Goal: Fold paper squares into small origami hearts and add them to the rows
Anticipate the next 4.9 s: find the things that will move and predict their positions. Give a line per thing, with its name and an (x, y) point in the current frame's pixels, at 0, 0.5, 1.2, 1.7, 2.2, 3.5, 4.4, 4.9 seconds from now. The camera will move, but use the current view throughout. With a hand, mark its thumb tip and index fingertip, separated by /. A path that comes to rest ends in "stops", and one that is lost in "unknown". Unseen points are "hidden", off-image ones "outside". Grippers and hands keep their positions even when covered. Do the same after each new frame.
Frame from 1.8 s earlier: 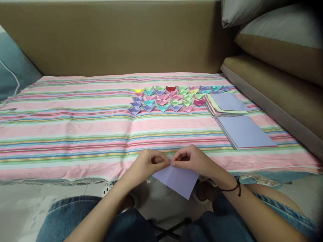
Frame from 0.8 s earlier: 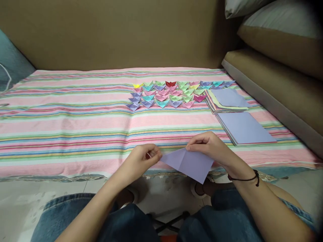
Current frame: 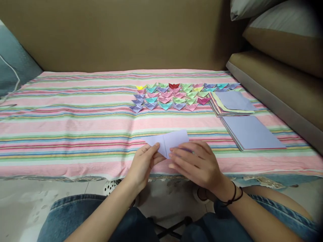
lavender origami paper: (167, 143) (171, 154) (175, 156) (179, 163) (180, 166) (170, 148) (177, 153) (177, 148)
left hand: (162, 143)/(159, 153) (164, 147)/(155, 131) (168, 150)/(171, 142) (173, 155)/(169, 143) (175, 157)/(166, 146) (177, 168)/(182, 162) (171, 165)/(176, 159) (168, 152)/(165, 153)
right hand: (177, 164)/(168, 158) (178, 152)/(179, 135) (179, 146)/(184, 135) (173, 150)/(180, 133) (183, 139)/(191, 126) (183, 159)/(176, 157) (185, 163)/(185, 164) (183, 156)/(188, 164)

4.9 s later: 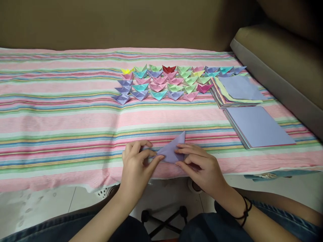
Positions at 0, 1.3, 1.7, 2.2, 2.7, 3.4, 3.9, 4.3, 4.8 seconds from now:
lavender origami paper: (173, 151) (175, 144) (176, 148) (176, 148) (176, 147) (177, 148) (175, 152) stops
left hand: (161, 155)/(158, 157) (175, 175)/(174, 155) (177, 174)/(174, 154) (178, 176)/(174, 155) (177, 176)/(174, 154) (176, 177)/(175, 155) (174, 179)/(179, 164) (171, 180)/(182, 164) (169, 179)/(182, 164)
right hand: (180, 161)/(186, 171) (179, 156)/(172, 153) (188, 155)/(175, 153) (187, 159)/(180, 158) (185, 159)/(178, 157) (183, 157)/(170, 150) (185, 159)/(167, 148) (190, 157)/(168, 150) (182, 159)/(167, 149)

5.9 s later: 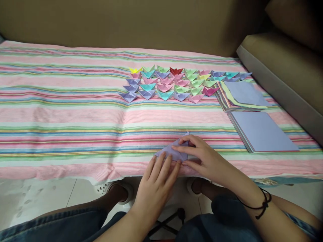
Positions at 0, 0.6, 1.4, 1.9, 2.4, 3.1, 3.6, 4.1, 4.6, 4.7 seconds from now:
lavender origami paper: (175, 150) (175, 151) (173, 152) (175, 152) (176, 151) (174, 153) (179, 147) (180, 141) (176, 133) (177, 133)
left hand: (172, 179)/(180, 163) (167, 175)/(167, 159) (154, 158)/(155, 150) (156, 153)/(158, 153) (170, 172)/(176, 162) (156, 164)/(156, 152) (166, 156)/(159, 153) (180, 156)/(164, 135) (178, 151)/(157, 137) (177, 152)/(155, 137)
right hand: (184, 159)/(171, 148) (184, 160)/(170, 147) (184, 159)/(169, 148) (183, 160)/(170, 147) (184, 160)/(170, 147) (182, 161)/(170, 148) (181, 157)/(196, 120) (185, 151)/(193, 124) (179, 150)/(189, 127) (177, 151)/(189, 129)

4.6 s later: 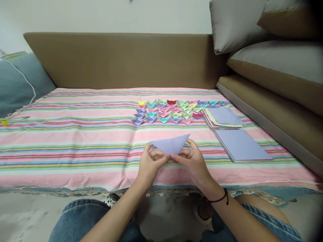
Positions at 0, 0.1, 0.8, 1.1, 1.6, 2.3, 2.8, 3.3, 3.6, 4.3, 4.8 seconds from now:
lavender origami paper: (171, 145) (172, 145) (173, 148) (173, 147) (165, 163) (164, 157) (165, 155) (173, 160) (174, 178) (170, 173) (160, 159)
left hand: (172, 156)/(159, 148) (172, 157)/(158, 148) (155, 145)/(143, 140) (153, 145)/(142, 139) (170, 165)/(164, 153) (168, 155)/(159, 147) (167, 154)/(160, 148) (172, 160)/(171, 154) (176, 170)/(171, 159) (171, 159)/(170, 162) (157, 146)/(156, 149)
right hand: (173, 154)/(181, 141) (171, 155)/(181, 142) (172, 157)/(182, 145) (176, 156)/(183, 142) (173, 166)/(174, 148) (175, 155)/(183, 144) (174, 151)/(177, 152) (179, 149)/(181, 153) (173, 163)/(175, 166) (173, 160)/(171, 165) (178, 153)/(179, 158)

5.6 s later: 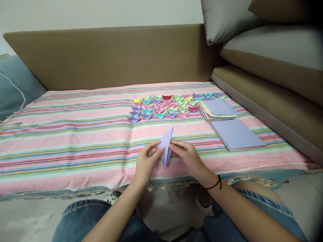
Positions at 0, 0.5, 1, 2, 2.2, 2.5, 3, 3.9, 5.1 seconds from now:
lavender origami paper: (166, 146) (170, 142) (169, 145) (172, 147) (176, 146) (175, 154) (173, 160) (169, 156) (165, 147)
left hand: (165, 149)/(161, 142) (171, 152)/(170, 142) (170, 150)/(166, 142) (164, 151)/(168, 142) (167, 153)/(172, 145) (160, 144)/(164, 143) (164, 150)/(163, 150) (161, 149)/(160, 148) (160, 149)/(154, 140)
right hand: (169, 145)/(165, 141) (171, 144)/(169, 137) (171, 145)/(167, 136) (171, 149)/(172, 136) (175, 148)/(173, 141) (173, 151)/(169, 147) (172, 153)/(169, 146) (175, 142)/(171, 140) (174, 145)/(177, 139)

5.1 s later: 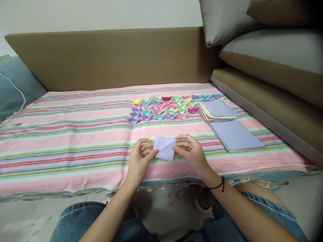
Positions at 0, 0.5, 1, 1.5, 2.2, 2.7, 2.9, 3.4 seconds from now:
lavender origami paper: (165, 148) (166, 149) (168, 152) (170, 159) (171, 164) (174, 164) (176, 163) (175, 161)
left hand: (160, 150)/(153, 142) (161, 150)/(158, 138) (162, 151)/(158, 146) (166, 158)/(163, 144) (166, 156)/(166, 149) (166, 158)/(164, 154) (165, 156)/(164, 155) (164, 152)/(164, 153)
right hand: (173, 146)/(176, 140) (175, 145)/(175, 137) (173, 146)/(173, 137) (171, 151)/(168, 145) (171, 155)/(167, 150) (171, 157)/(169, 148) (172, 156)/(169, 145) (173, 155)/(170, 141)

